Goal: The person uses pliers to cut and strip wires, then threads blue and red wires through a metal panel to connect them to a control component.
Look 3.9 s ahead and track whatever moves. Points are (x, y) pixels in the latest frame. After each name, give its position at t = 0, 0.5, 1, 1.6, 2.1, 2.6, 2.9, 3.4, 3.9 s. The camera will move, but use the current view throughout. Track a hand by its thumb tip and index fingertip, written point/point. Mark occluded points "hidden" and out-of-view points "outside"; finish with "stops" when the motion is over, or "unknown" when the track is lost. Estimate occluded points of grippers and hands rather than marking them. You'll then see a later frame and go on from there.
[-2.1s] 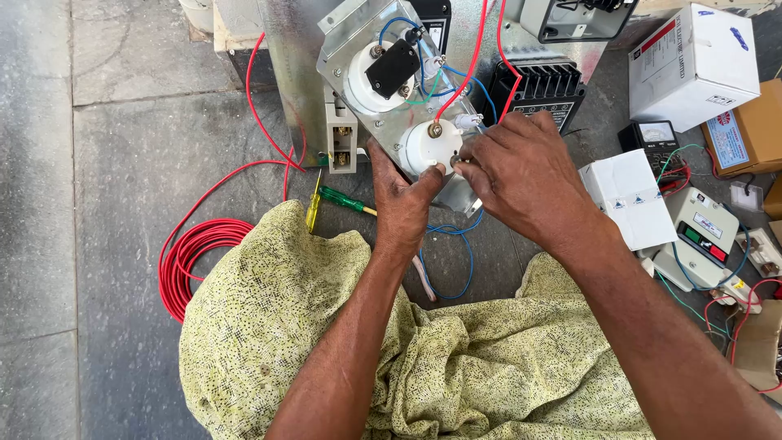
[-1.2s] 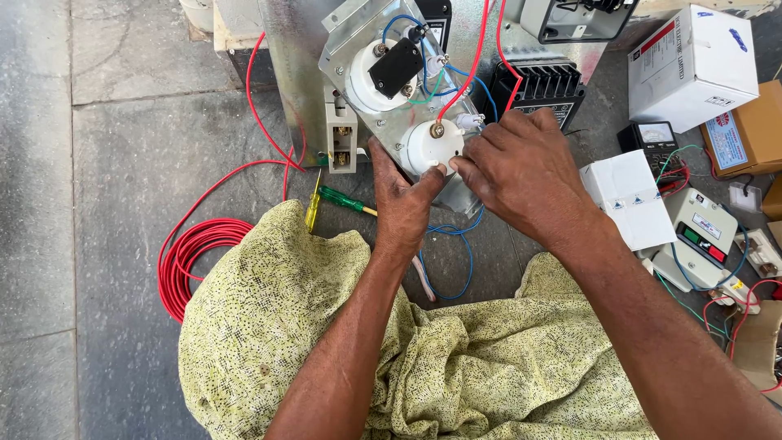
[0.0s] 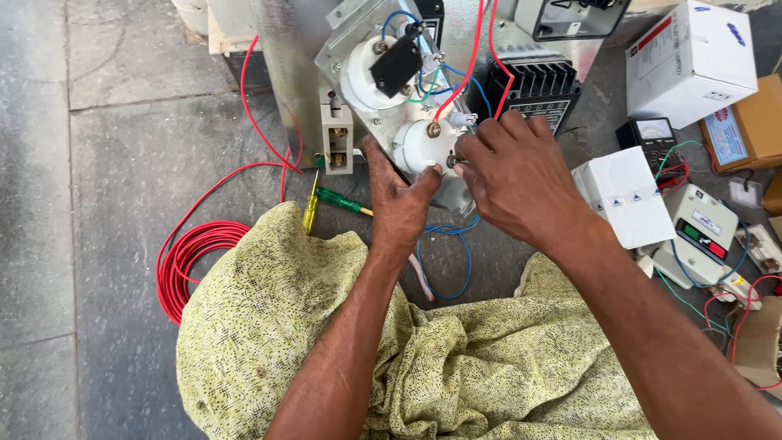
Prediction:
metal panel with two white round meters: (403, 105) (398, 104) (400, 102) (401, 104) (400, 103) (399, 104) (400, 104) (393, 102) (380, 102)
pliers with pale pink handles: (417, 266) (417, 266) (417, 266) (417, 266) (417, 266) (417, 266) (417, 266) (417, 266) (390, 259)
left hand: (436, 169)/(390, 124) (431, 166)/(387, 118) (433, 169)/(394, 122) (432, 171)/(391, 120) (433, 169)/(393, 118) (431, 171)/(387, 123) (432, 169)/(392, 120) (424, 172)/(372, 123) (408, 165)/(365, 109)
right hand: (462, 173)/(466, 149) (459, 173)/(466, 149) (457, 166)/(463, 152) (456, 170)/(461, 153) (455, 169)/(462, 156) (458, 173)/(459, 156) (460, 177)/(458, 159) (441, 161)/(460, 161) (396, 254)/(395, 247)

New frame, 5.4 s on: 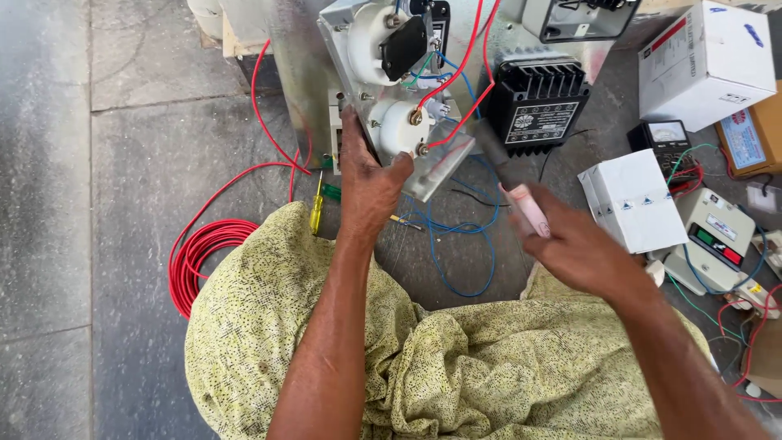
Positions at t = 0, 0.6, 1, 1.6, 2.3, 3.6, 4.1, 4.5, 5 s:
metal panel with two white round meters: (391, 95) (389, 95) (403, 97) (388, 92) (390, 95) (393, 91) (400, 95) (403, 96) (413, 98)
pliers with pale pink handles: (513, 187) (495, 175) (500, 184) (498, 178) (497, 166) (500, 179) (499, 183) (501, 187) (506, 202)
left hand: (405, 155)/(365, 99) (410, 157)/(365, 100) (416, 162)/(377, 91) (410, 152)/(362, 95) (413, 155)/(369, 94) (417, 152)/(369, 93) (418, 155)/(379, 93) (418, 161)/(384, 96) (421, 167)/(389, 99)
right hand: (521, 239)/(522, 204) (542, 215)/(536, 145) (538, 222)/(539, 165) (528, 225)/(532, 163) (550, 193)/(552, 134) (544, 217)/(543, 163) (539, 219)/(550, 171) (534, 226)/(537, 184) (519, 242)/(515, 231)

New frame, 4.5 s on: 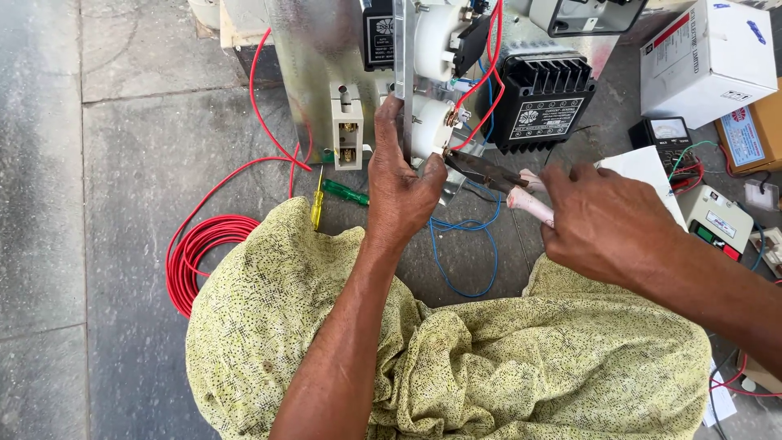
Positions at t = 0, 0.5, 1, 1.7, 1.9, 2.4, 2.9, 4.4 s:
pliers with pale pink handles: (517, 186) (521, 201) (526, 184) (522, 180) (522, 180) (521, 180) (520, 185) (525, 202)
left hand: (433, 159)/(400, 90) (436, 164)/(405, 93) (434, 157)/(386, 97) (435, 159)/(390, 100) (436, 158)/(392, 100) (435, 161)/(389, 102) (436, 161)/(389, 101) (442, 167)/(403, 107)
right hand: (551, 227)/(554, 183) (535, 243)/(528, 231) (566, 225)/(570, 181) (569, 216)/(578, 174) (571, 216)/(582, 178) (571, 217)/(589, 180) (562, 221)/(579, 183) (551, 239)/(541, 240)

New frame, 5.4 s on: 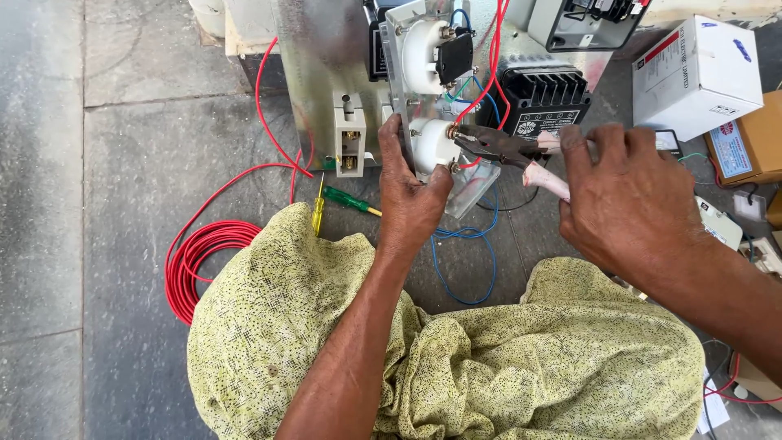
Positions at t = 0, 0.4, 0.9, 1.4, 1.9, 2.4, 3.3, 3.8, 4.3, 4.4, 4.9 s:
pliers with pale pink handles: (532, 156) (535, 146) (534, 142) (530, 153) (526, 172) (533, 144) (529, 146) (531, 163) (528, 168) (532, 161) (529, 148)
left hand: (443, 167)/(397, 109) (443, 168)/(398, 107) (443, 168)/(401, 106) (438, 168)/(403, 105) (439, 166)/(396, 103) (440, 162)/(389, 99) (435, 164)/(395, 96) (435, 167)/(401, 98) (438, 164)/(395, 95) stops
right hand: (574, 201)/(580, 130) (583, 171)/(601, 106) (583, 165)/(598, 93) (575, 165)/(602, 122) (565, 215)/(555, 198) (578, 174)/(594, 103) (580, 184)/(606, 131) (557, 199)/(549, 156) (561, 216)/(558, 193) (559, 205)/(559, 154) (570, 187)/(590, 112)

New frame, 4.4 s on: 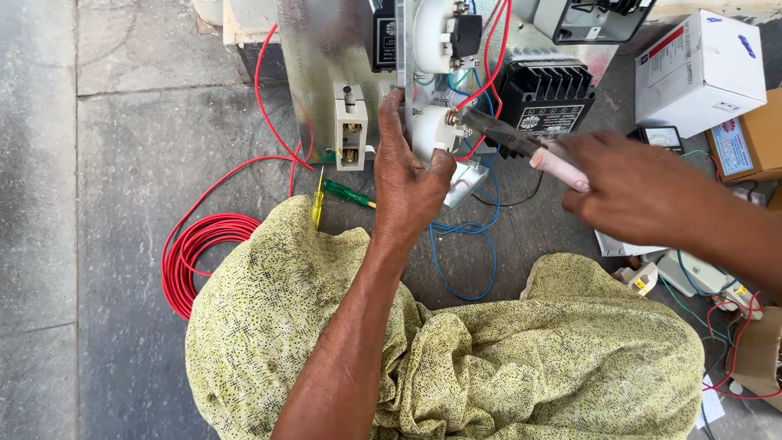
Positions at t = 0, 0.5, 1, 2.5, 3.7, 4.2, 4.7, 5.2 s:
right hand: (564, 198)/(564, 146) (578, 179)/(600, 103) (577, 177)/(603, 123) (579, 175)/(600, 103) (572, 191)/(589, 150) (571, 200)/(576, 166) (568, 212)/(569, 177) (574, 180)/(599, 116)

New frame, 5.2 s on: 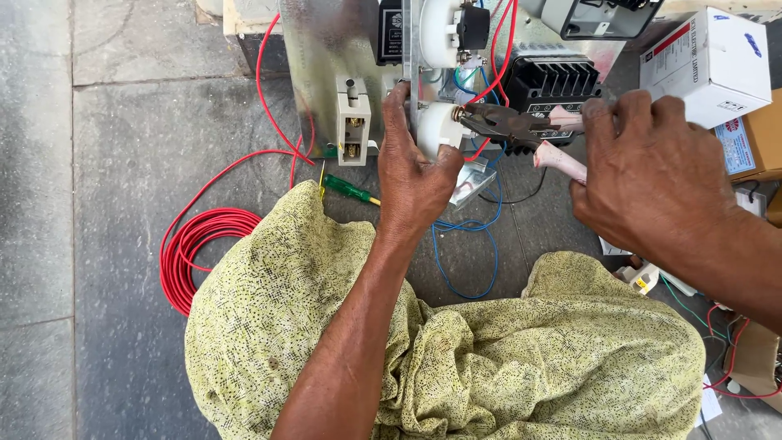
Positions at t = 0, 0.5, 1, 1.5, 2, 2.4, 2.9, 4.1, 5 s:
pliers with pale pink handles: (542, 136) (546, 125) (545, 133) (541, 140) (543, 151) (549, 161) (545, 165) (538, 174) (534, 181)
right hand: (584, 178)/(611, 112) (599, 142)/(626, 78) (593, 185)/(624, 118) (584, 187)/(607, 140) (592, 199)/(601, 130) (597, 197)/(609, 132) (596, 201)/(619, 146) (578, 216)/(595, 152) (578, 224)/(584, 204)

